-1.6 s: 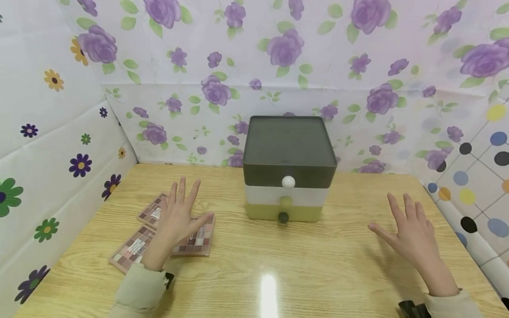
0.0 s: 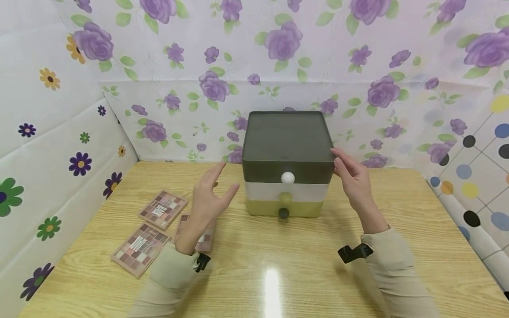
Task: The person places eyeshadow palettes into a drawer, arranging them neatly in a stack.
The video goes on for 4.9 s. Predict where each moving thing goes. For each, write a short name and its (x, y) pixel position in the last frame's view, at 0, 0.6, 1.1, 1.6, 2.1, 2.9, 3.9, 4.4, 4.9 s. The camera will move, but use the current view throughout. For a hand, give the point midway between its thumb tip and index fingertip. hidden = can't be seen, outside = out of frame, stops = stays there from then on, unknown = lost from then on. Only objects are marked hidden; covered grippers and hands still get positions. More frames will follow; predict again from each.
dark green drawer with white knob: (288, 170) (288, 170) (288, 171) (289, 173) (290, 181) (292, 201) (295, 233) (296, 242) (295, 241)
left hand: (230, 173) (268, 182) (287, 179) (288, 180) (290, 189) (293, 210) (296, 243) (295, 253) (259, 265)

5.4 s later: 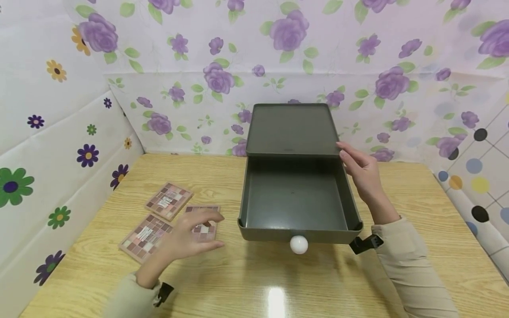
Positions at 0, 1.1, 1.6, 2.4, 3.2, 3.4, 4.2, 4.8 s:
pink eyeshadow palette: (201, 226) (200, 224) (199, 216) (198, 192) (199, 170) (205, 167) (258, 166) (295, 183)
left hand: (223, 229) (201, 222) (202, 215) (198, 193) (199, 173) (206, 170) (256, 172) (291, 188)

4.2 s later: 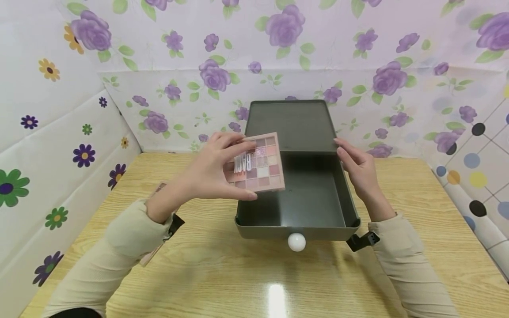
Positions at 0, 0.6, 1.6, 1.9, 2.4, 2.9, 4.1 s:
pink eyeshadow palette: (254, 164) (292, 182) (298, 192) stops
left hand: (252, 170) (288, 187) (297, 195) (297, 190) (283, 184) (255, 178) (187, 183)

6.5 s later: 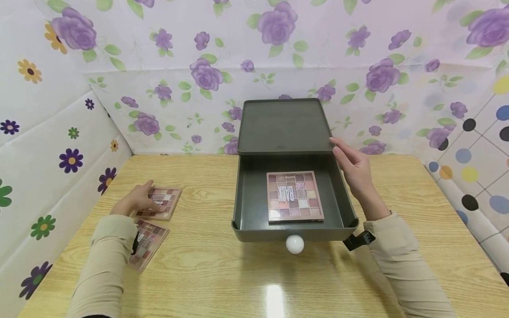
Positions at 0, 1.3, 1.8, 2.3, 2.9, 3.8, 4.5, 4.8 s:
pink eyeshadow palette: (159, 203) (159, 196) (158, 195) (162, 189) (168, 177) (183, 159) (211, 156) (231, 160)
left hand: (158, 193) (157, 187) (151, 183) (152, 176) (158, 165) (167, 147) (191, 144) (210, 148)

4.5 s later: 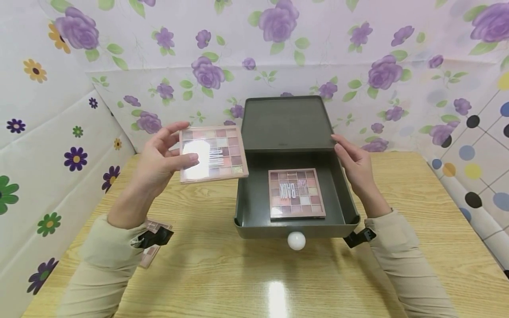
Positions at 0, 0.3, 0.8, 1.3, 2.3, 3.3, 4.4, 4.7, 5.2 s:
pink eyeshadow palette: (212, 154) (232, 157) (266, 167) (284, 177) (297, 195) (298, 203) (315, 203) stops
left hand: (193, 142) (212, 146) (245, 154) (265, 161) (275, 184) (280, 188) (286, 192) (270, 186) (227, 180)

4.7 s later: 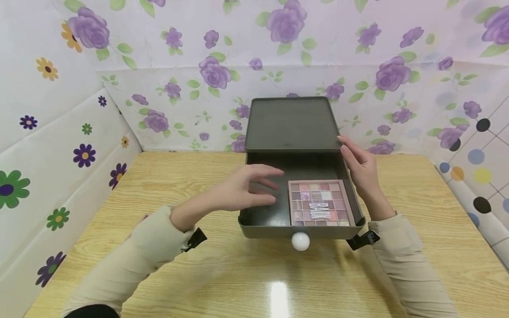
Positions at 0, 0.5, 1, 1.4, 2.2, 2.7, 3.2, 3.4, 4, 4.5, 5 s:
pink eyeshadow palette: (155, 224) (155, 224) (155, 224) (155, 224) (155, 224) (152, 239) (151, 239) (154, 234) (163, 222) (169, 219) (180, 204)
left hand: (275, 186) (233, 179) (200, 195) (173, 202) (148, 219) (149, 225) (151, 228) (150, 225) (152, 213) (151, 209) (158, 197)

